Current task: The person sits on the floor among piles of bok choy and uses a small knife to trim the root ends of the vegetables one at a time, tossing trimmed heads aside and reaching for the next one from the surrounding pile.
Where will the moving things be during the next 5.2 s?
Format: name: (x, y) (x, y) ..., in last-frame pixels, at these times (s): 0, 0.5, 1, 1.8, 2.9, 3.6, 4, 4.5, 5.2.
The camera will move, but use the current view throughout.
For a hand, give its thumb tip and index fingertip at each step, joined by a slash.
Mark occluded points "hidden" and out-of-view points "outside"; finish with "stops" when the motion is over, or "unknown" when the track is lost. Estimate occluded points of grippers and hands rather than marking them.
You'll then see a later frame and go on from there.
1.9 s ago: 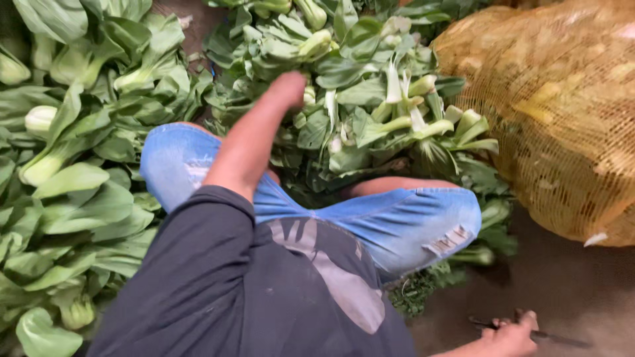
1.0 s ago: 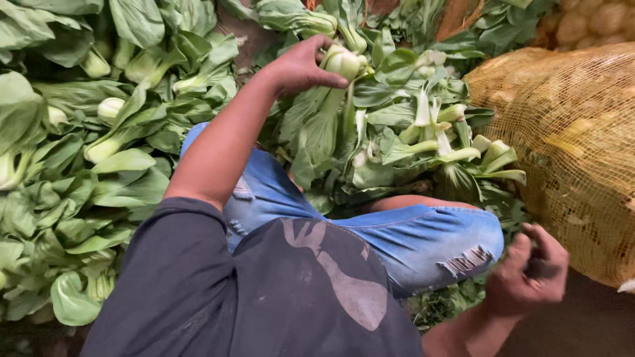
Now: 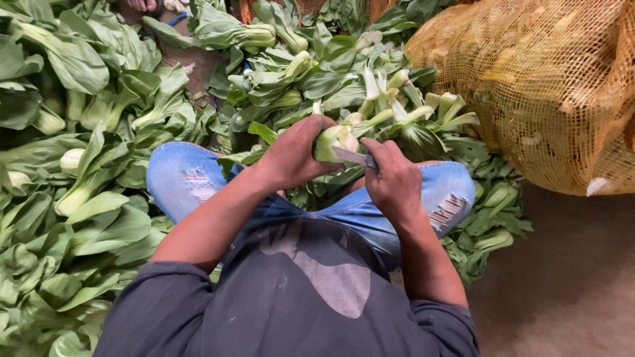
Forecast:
small black-handled knife: (359, 159) (379, 152) (384, 144) (456, 106) (405, 101) (360, 123) (350, 128) (417, 64) (433, 85)
large leafy bok choy: (329, 149) (336, 164) (348, 158) (408, 154) (324, 132) (308, 130) (314, 140) (296, 101) hidden
left hand: (339, 170)/(331, 128) (346, 185)/(338, 139) (359, 116)/(358, 80) (390, 100)/(397, 96) (332, 130)/(344, 106) (324, 128)/(330, 93) (326, 150)/(334, 112) (303, 76)/(299, 52) (165, 50)/(158, 46)
right hand: (365, 163)/(362, 141) (382, 156)/(378, 144) (347, 156)/(363, 125) (406, 127)/(401, 107) (383, 113)/(377, 94) (373, 127)/(368, 103) (365, 128)/(356, 110) (392, 71)/(397, 65) (426, 98)/(435, 85)

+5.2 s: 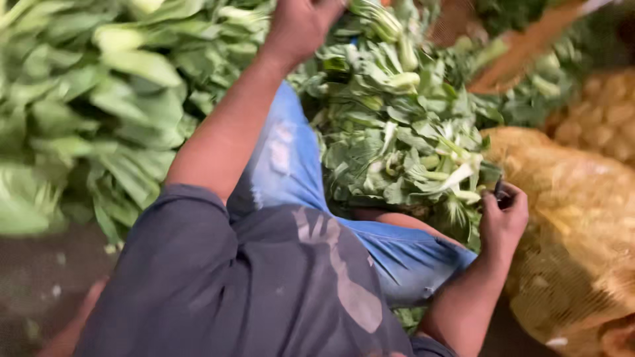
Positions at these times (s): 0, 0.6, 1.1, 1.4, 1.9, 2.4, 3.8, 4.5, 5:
small black-handled knife: (499, 188) (465, 187) (473, 181) (449, 181) (431, 185) (458, 189) (489, 179) (482, 155) (485, 187)
slender bok choy: (391, 83) (391, 83) (417, 93) (424, 150) (417, 174) (425, 163) (466, 163) hidden hidden
left hand: outside (400, 98)/(406, 75) (433, 86)/(441, 76) (426, 153)/(448, 138) (409, 177)/(433, 160) (422, 174)/(444, 145) (455, 155)/(454, 149) unknown
right hand: (487, 194)/(499, 188) (455, 194)/(462, 188) (464, 180)/(471, 177) (445, 190)/(459, 177) (429, 193)/(436, 179) (439, 183)/(453, 168) (455, 177)/(463, 172) (453, 156)/(462, 147) (462, 180)/(469, 173)

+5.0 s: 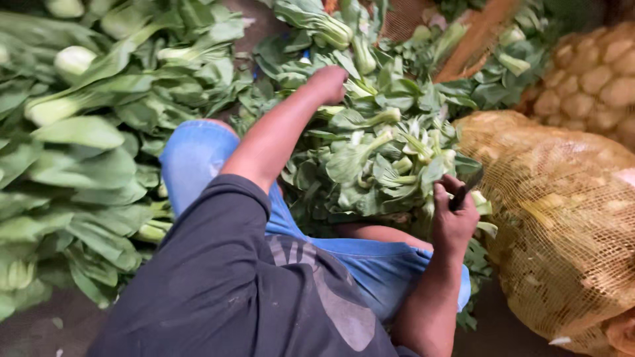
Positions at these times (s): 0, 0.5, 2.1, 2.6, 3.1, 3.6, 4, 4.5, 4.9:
small black-handled knife: (464, 190) (439, 195) hidden outside outside outside (474, 320) (439, 278) (390, 239)
leafy green bok choy: (327, 111) (327, 111) outside hidden hidden hidden hidden hidden hidden
small bok choy: hidden (324, 83) (324, 83) (324, 83) (321, 91) (349, 68) (359, 138) (363, 171) (368, 195)
left hand: (346, 88)/(349, 79) (360, 105)/(368, 93) (533, 342)/(603, 301) (326, 85)/(327, 73) (330, 116)/(339, 95) (354, 86)/(356, 63) (367, 146)/(385, 118) (368, 191)/(381, 155) (375, 222)/(384, 184)
right hand: (439, 186)/(446, 177) (420, 189)/(428, 176) outside outside outside outside (470, 298)/(475, 295) (427, 258)/(437, 251) (395, 249)/(407, 233)

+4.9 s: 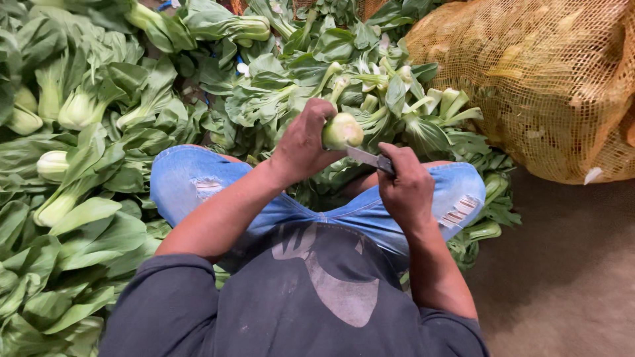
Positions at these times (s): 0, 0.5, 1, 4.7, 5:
small black-handled knife: (373, 160) (355, 158) (381, 154) (301, 84) (288, 85)
small bok choy: (338, 136) (343, 143) (342, 159) hidden hidden
left hand: (351, 151)/(335, 111) (349, 160)/(342, 119) (356, 164)/(347, 133) (107, 55)/(68, 35) (205, 40)/(178, 17)
right hand: (382, 167)/(383, 145) (365, 165)/(365, 145) (382, 161)/(382, 148) (298, 89)/(289, 78) (289, 96)/(285, 89)

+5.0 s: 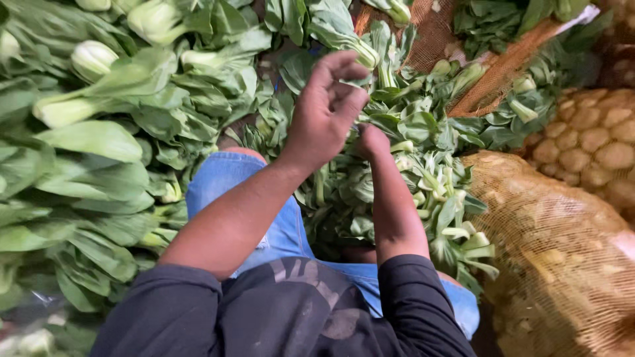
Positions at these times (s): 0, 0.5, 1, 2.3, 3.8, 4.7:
small black-handled knife: (359, 130) (384, 161) (422, 208) (410, 231) (424, 246) (391, 218)
thin-stalked bok choy: (362, 141) (381, 144) (394, 196) (375, 218) (356, 220) (351, 226)
left hand: (357, 98)/(349, 58) (386, 102)/(383, 71) (379, 218)/(408, 174) (377, 239)/(389, 195) (369, 231)/(380, 201) (373, 178)/(378, 200)
right hand: (353, 140)/(353, 129) (348, 165)/(349, 130) (395, 215)/(423, 178) (404, 225)/(400, 217) (417, 244)/(427, 230) (367, 230)/(373, 210)

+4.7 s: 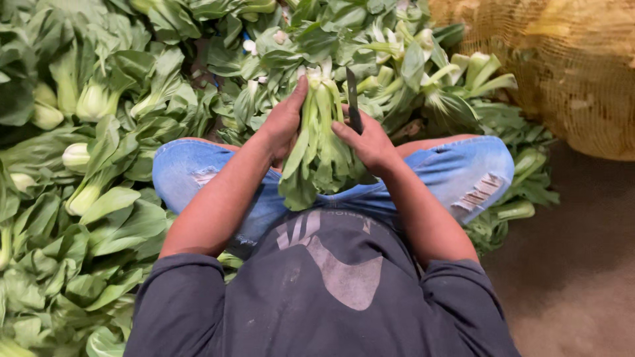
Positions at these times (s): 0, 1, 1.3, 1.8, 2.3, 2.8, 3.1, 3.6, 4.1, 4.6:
small black-handled knife: (353, 102) outside (479, 91) (462, 51) (446, 57) (401, 70) (363, 110) (366, 115) (412, 100) (373, 111)
plump bok choy: (246, 6) (246, 6) (246, 6) (246, 6) (251, 0) (302, 34) (331, 97) (330, 109) (327, 101) (332, 106)
right hand: (335, 127)/(336, 109) outside (465, 93)/(469, 73) (428, 54)/(430, 45) (421, 59)/(423, 53) (400, 77)/(400, 57) (374, 116)/(369, 94) (368, 116)/(365, 106) (400, 101)/(398, 95) (343, 123)/(351, 83)

